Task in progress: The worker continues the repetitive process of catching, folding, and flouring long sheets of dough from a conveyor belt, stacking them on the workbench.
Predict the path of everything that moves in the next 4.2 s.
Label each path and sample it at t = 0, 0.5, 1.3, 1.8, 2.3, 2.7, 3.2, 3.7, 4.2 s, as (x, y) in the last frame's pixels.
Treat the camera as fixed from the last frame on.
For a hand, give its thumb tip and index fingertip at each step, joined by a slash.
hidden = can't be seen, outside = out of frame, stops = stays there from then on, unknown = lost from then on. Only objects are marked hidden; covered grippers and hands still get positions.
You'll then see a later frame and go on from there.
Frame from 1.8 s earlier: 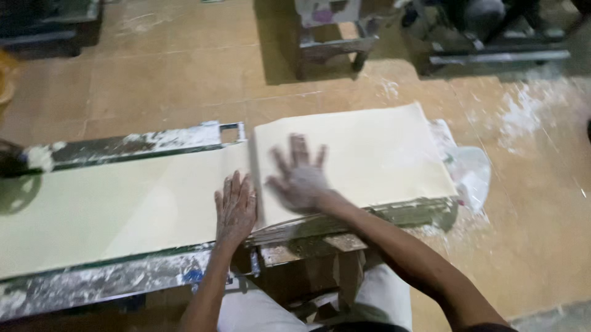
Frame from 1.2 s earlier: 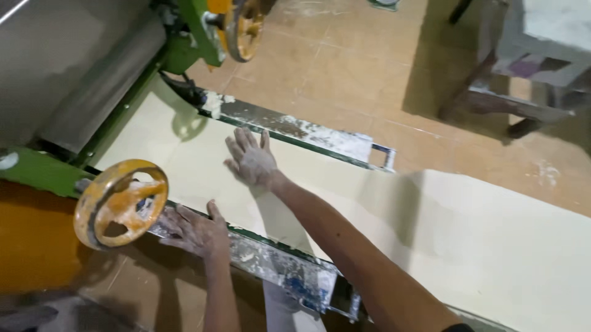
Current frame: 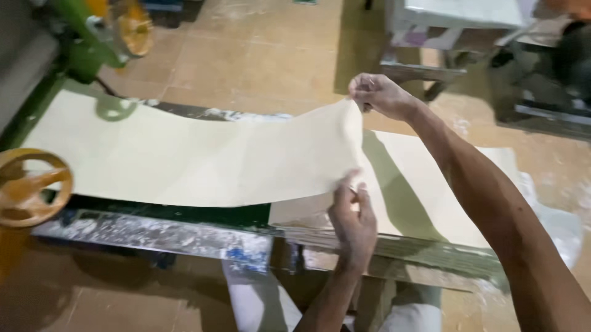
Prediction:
long pale dough sheet: (231, 161) (264, 158) (302, 169) (314, 175) (321, 179) (308, 182) (312, 183) stops
left hand: (360, 188)/(357, 172) (454, 229)/(461, 218) (517, 264)/(515, 255) (548, 292)/(531, 276) (542, 314)/(531, 280) (373, 159)/(368, 139) (399, 248)/(403, 222) (364, 219)/(350, 207) (359, 148)/(348, 129)
right hand: (351, 95)/(350, 92) (424, 115)/(424, 113) (473, 133)/(475, 134) (494, 137)/(495, 139) (463, 168)/(471, 147) (480, 169)/(500, 152) (542, 218)/(537, 216) (518, 217)/(521, 213) (356, 173)/(363, 149)

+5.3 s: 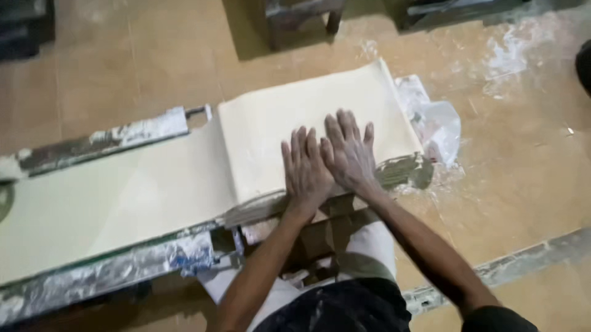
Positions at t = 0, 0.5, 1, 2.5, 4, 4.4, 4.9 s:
long pale dough sheet: (217, 166) (217, 166) (206, 172) (169, 178) (205, 159) (222, 158) (221, 160)
left hand: (323, 152)/(313, 127) (285, 159)/(262, 134) (263, 87)/(250, 87) (56, 258)/(30, 281) (414, 152)/(407, 136) (441, 169)/(429, 148) (447, 195)/(432, 181)
right hand: (322, 140)/(329, 117) (336, 134)/(343, 112) (347, 67)/(358, 73) (42, 189)/(53, 178) (349, 59)/(350, 54) (364, 62)/(362, 51) (338, 88)/(339, 74)

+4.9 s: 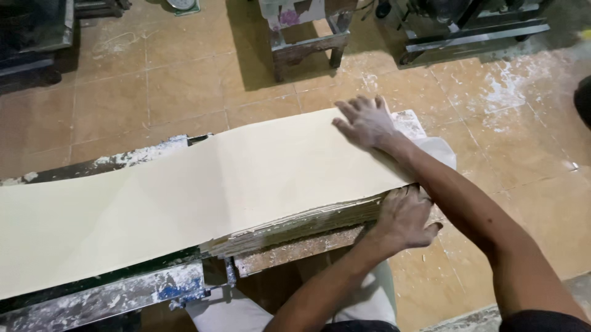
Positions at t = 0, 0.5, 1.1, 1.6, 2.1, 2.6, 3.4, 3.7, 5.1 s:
left hand: (438, 226)/(425, 212) (294, 187)/(274, 159) (332, 270)/(338, 262) (259, 208)/(243, 186) (261, 158)/(251, 139) (256, 172)/(242, 149) (283, 188)/(275, 161) (291, 192)/(277, 166) (258, 239)/(253, 219)
right hand: (332, 120)/(333, 106) (359, 170)/(363, 140) (408, 166)/(415, 172) (342, 134)/(367, 118) (346, 146)/(365, 125) (312, 160)/(320, 142) (303, 176)/(299, 151) (334, 165)/(346, 140) (444, 149)/(438, 159)

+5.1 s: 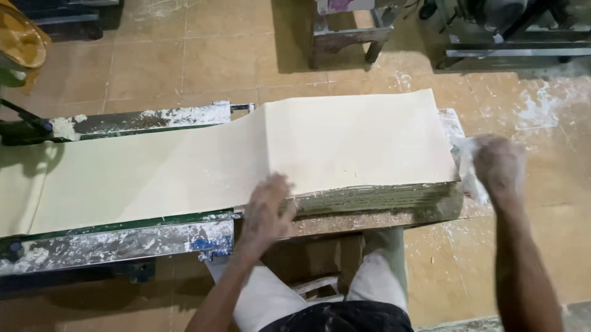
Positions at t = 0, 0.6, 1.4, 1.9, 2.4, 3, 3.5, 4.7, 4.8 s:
long pale dough sheet: (240, 161) (240, 161) (240, 161) (240, 161) (240, 161) (240, 161) (240, 161) (213, 167) (221, 165)
left hand: (297, 205)/(294, 186) (309, 103)/(300, 94) (353, 160)/(338, 136) (336, 162)/(330, 142) (321, 155)/(306, 129) (397, 144)/(396, 117) (284, 154)/(266, 132) (218, 177)/(204, 157) (186, 192)/(169, 167)
right hand: (486, 150)/(479, 159) (297, 127)/(300, 107) (361, 149)/(374, 133) (375, 151)/(376, 135) (331, 158)/(336, 139) (395, 141)/(411, 118) (287, 165)/(287, 135) (207, 163)/(214, 137) (163, 187)/(165, 166)

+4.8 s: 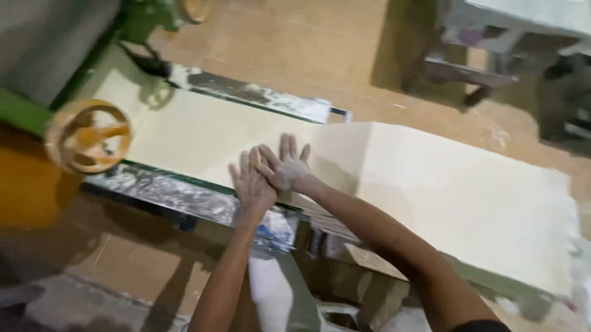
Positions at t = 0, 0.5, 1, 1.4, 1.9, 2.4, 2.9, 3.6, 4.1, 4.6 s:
long pale dough sheet: (305, 161) (289, 160) (268, 145) (268, 163) (271, 159) (289, 152) (265, 165) (260, 159) (218, 114) (282, 150)
left hand: (271, 178)/(266, 149) (166, 126)/(134, 109) (224, 118)/(237, 116) (156, 123)/(146, 118) (333, 216)/(307, 192) (230, 151)/(233, 149) (218, 180)/(199, 184) (210, 170)/(209, 176) (174, 135)/(123, 159) (417, 219)/(417, 209)
right hand: (255, 167)/(261, 146) (209, 144)/(207, 128) (375, 141)/(368, 135) (406, 162)/(402, 149) (330, 164)/(329, 133) (348, 140)/(352, 120) (260, 121)/(258, 111) (248, 114)/(245, 104) (212, 56)/(211, 57) (403, 113)/(399, 105)

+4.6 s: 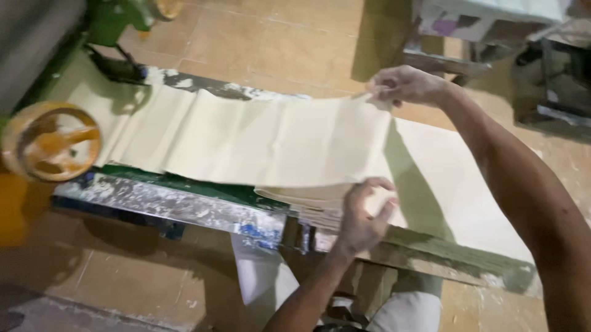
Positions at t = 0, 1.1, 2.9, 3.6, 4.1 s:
long pale dough sheet: (259, 143) (353, 163) (342, 159) (342, 159) (280, 164)
left hand: (394, 200)/(393, 191) (587, 307)/(570, 283) (392, 154)/(396, 131) (363, 208)/(373, 185) (236, 181)/(220, 166)
right hand: (376, 98)/(372, 91) (502, 174)/(502, 155) (402, 178)/(409, 153) (505, 166)/(526, 153) (218, 156)/(218, 132)

